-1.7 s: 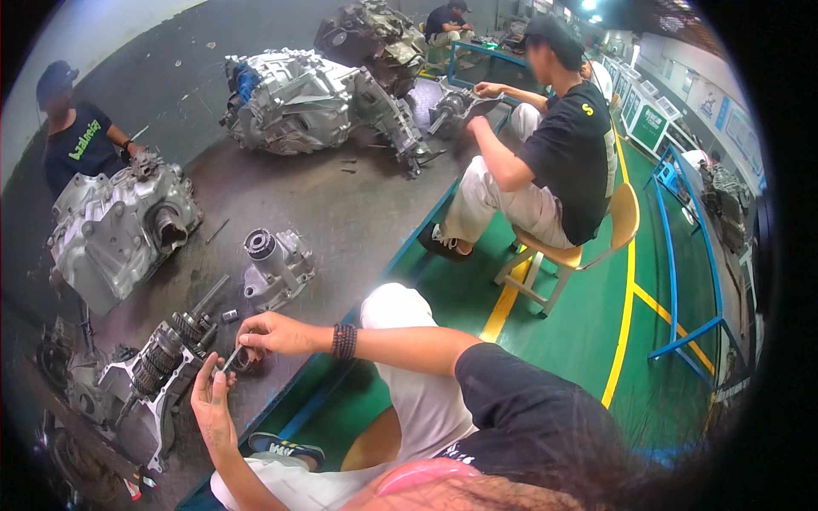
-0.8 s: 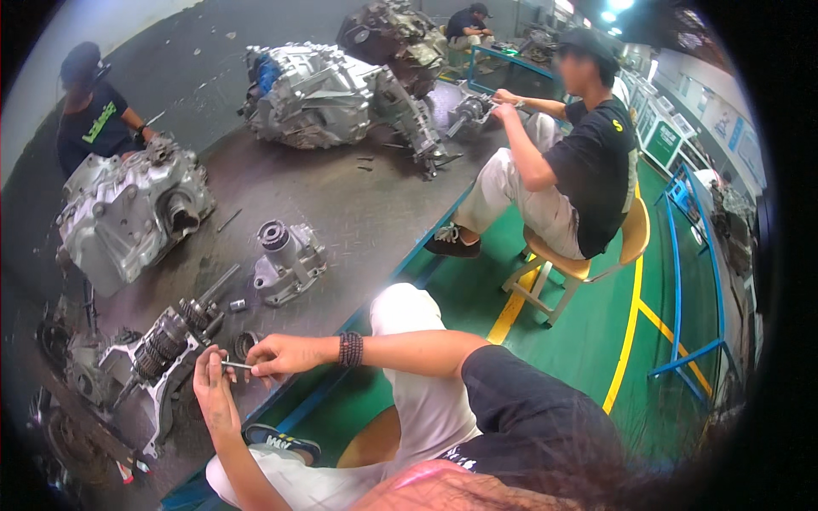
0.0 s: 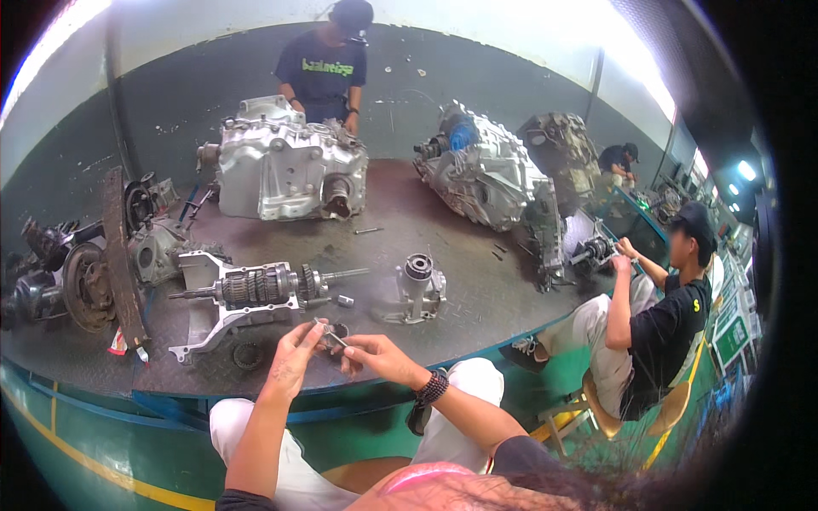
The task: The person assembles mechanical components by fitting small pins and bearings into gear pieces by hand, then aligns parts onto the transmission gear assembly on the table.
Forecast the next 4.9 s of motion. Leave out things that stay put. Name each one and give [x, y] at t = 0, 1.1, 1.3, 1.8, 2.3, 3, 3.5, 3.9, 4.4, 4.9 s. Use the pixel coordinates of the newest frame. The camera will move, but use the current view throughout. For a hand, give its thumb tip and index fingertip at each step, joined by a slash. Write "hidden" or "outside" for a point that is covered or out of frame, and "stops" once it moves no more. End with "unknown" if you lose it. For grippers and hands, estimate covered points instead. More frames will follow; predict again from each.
short steel rod: [337, 339] [349, 330] [353, 326] [350, 328] [341, 327] [342, 333] [351, 329] [357, 327] [360, 331] [359, 323]
dark metal shift fork: [323, 337] [339, 337] [342, 336] [342, 340] [328, 339] [330, 340] [339, 342] stops
left hand: [320, 323]/[326, 318] [333, 333]/[333, 323] [335, 331]/[336, 324] [335, 332]/[337, 326] [320, 325]/[324, 322] [323, 333]/[329, 329] [345, 340]/[346, 331] [360, 348]/[352, 328] [356, 352]/[348, 335] [353, 347]/[345, 327]
right hand: [346, 347]/[333, 350] [363, 320]/[351, 320] [366, 315]/[355, 315] [362, 317]/[357, 322] [354, 314]/[354, 327] [354, 327]/[358, 328] [365, 322]/[370, 319] [364, 319]/[361, 314] stops

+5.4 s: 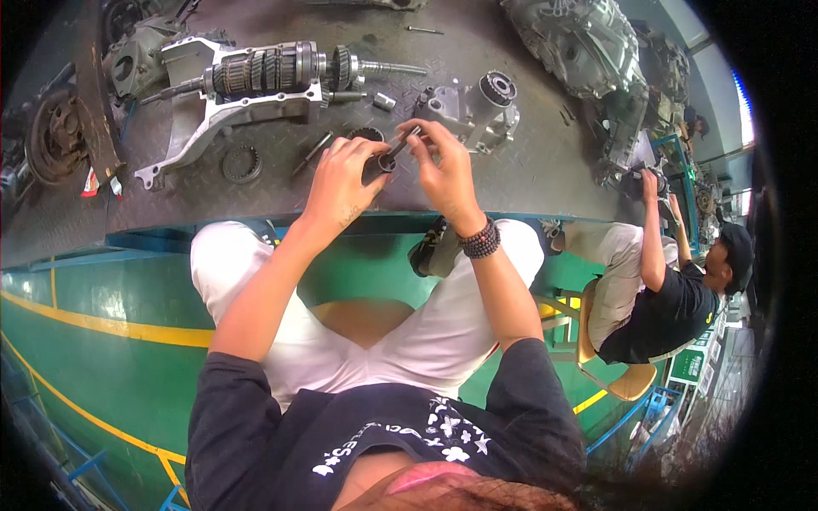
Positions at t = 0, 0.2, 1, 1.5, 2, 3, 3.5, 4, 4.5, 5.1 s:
short steel rod: [403, 143] [397, 153] [392, 161] [393, 160] [392, 160] hidden hidden hidden [374, 159] [414, 163]
dark metal shift fork: [380, 165] [382, 174] [378, 178] [376, 178] [375, 178] [380, 179] [357, 180] [363, 181] [369, 184] [398, 172]
left hand: [385, 176]/[385, 142] [387, 185]/[385, 152] [385, 185]/[382, 149] [381, 186]/[376, 156] [380, 183]/[377, 156] [379, 190]/[380, 157] [368, 189]/[361, 151] [374, 187]/[363, 158] [379, 189]/[370, 168] [397, 179]/[388, 158]
right hand: [412, 137]/[406, 126] [407, 144]/[400, 130] [397, 158]/[393, 143] [397, 158]/[393, 144] [397, 158]/[392, 144] [402, 163]/[385, 142] [383, 171]/[367, 148] [385, 171]/[373, 152] [383, 175]/[381, 153] [402, 166]/[414, 164]

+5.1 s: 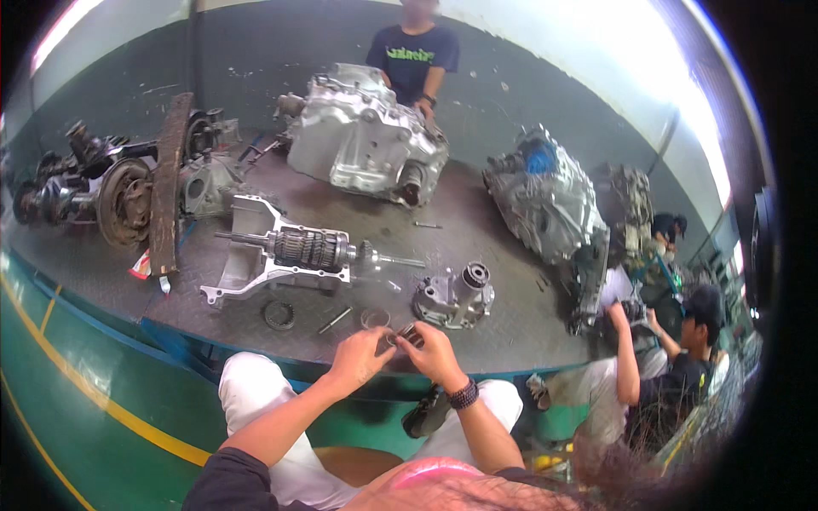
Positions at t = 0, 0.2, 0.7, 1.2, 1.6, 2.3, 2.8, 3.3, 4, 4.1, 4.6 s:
short steel rod: [406, 335] [400, 331] [404, 319] [402, 316] [401, 315] [393, 318] [389, 315] [381, 314] [376, 330] [374, 329] [375, 336]
dark metal shift fork: [394, 342] [386, 340] [386, 334] [386, 338] [382, 325] [375, 317] [373, 315] [374, 326] [374, 335] [372, 332] [371, 325]
left hand: [392, 348]/[387, 330] [388, 342]/[380, 327] [393, 336]/[385, 324] [387, 317]/[397, 327] [376, 310]/[389, 315] [368, 306]/[379, 303] [368, 304]/[372, 296] [360, 296]/[369, 297] [371, 302]/[383, 311] [370, 301]/[380, 313] [368, 300]/[372, 311]
right hand: [397, 337]/[406, 336] [394, 332]/[402, 330] [401, 321]/[400, 314] [409, 313]/[409, 296] [416, 307]/[412, 304] [410, 308]/[407, 325] [406, 310]/[402, 331] [398, 320]/[395, 328] [374, 346]/[370, 345] [374, 345]/[371, 344] [379, 345]/[375, 349]

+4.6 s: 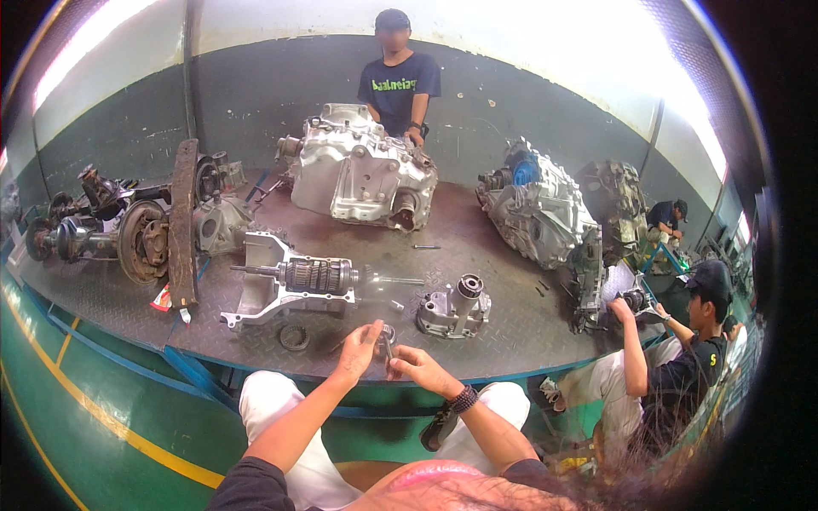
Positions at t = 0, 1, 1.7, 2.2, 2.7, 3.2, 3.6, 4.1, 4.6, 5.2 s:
dark metal shift fork: [383, 342] [392, 350] [395, 346] [399, 349] [402, 349] [402, 349] [403, 351] [405, 353] [391, 354] [391, 354]
left hand: [379, 319]/[384, 330] [393, 332]/[391, 325] [399, 342]/[391, 330] [395, 340]/[389, 331] [395, 342]/[390, 334] [396, 342]/[389, 334] [395, 348]/[389, 338] [394, 341]/[389, 334] [397, 353]/[392, 344] [388, 349]/[383, 341]
right hand: [391, 358]/[388, 364] [387, 352]/[394, 349] [394, 350]/[399, 344] [394, 350]/[399, 343] [394, 353]/[400, 342] [393, 352]/[400, 338] [398, 358]/[403, 344] [398, 360]/[401, 344] [412, 352]/[412, 336] [458, 289]/[474, 272]

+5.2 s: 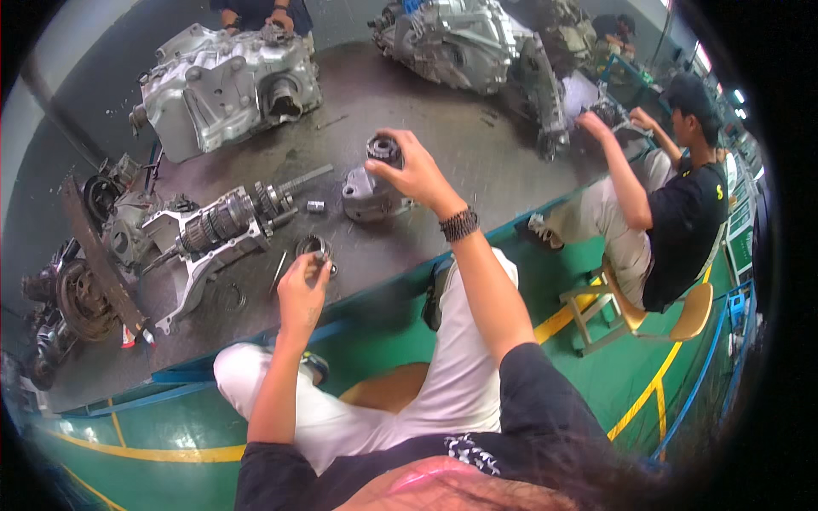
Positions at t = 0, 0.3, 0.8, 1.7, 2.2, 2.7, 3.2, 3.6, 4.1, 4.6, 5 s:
right hand: [375, 157]/[388, 128] [370, 157]/[385, 128] [409, 119]/[407, 109] [384, 149]/[383, 121] [386, 145]/[389, 119] [371, 156]/[379, 121] [379, 159]/[388, 127] [377, 157]/[386, 126] [377, 155]/[385, 124] [381, 164]/[392, 126] [453, 108]/[454, 97]

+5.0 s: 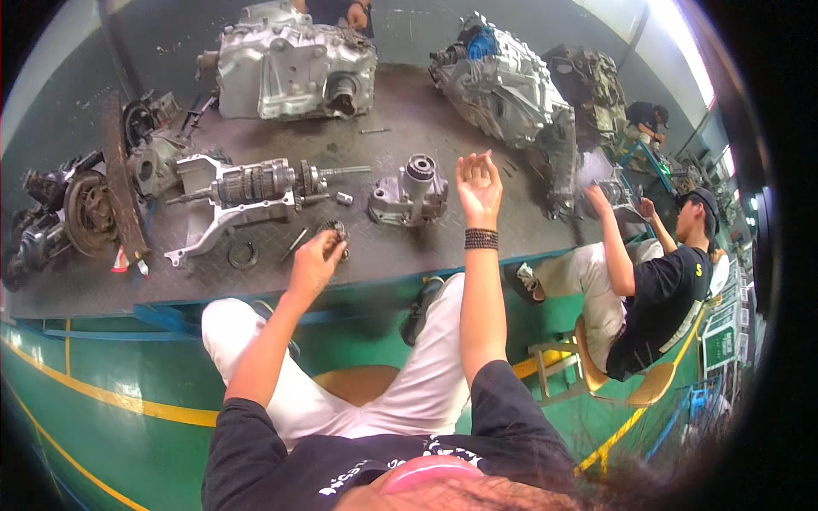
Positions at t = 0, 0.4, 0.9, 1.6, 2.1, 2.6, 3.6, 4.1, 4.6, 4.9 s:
round splined gear hub: [422, 166] [422, 166] [422, 166] [422, 166] [422, 166] [411, 182] [421, 173] [424, 174] stops
left hand: [349, 244]/[342, 235] [356, 249]/[350, 240] [355, 245]/[350, 236] [352, 247]/[346, 238] [352, 248]/[346, 239] [354, 250]/[349, 239] [354, 248]/[349, 241] [356, 247]/[352, 239] [352, 262]/[344, 247] [349, 274]/[352, 251]
right hand: [491, 160]/[494, 151] [484, 164]/[489, 151] [486, 154]/[485, 148] [485, 102]/[459, 104] [452, 87]/[418, 98] [403, 180]/[400, 170] [409, 169]/[416, 169] [386, 183]/[390, 167] [351, 245]/[353, 237] [365, 245]/[366, 239]

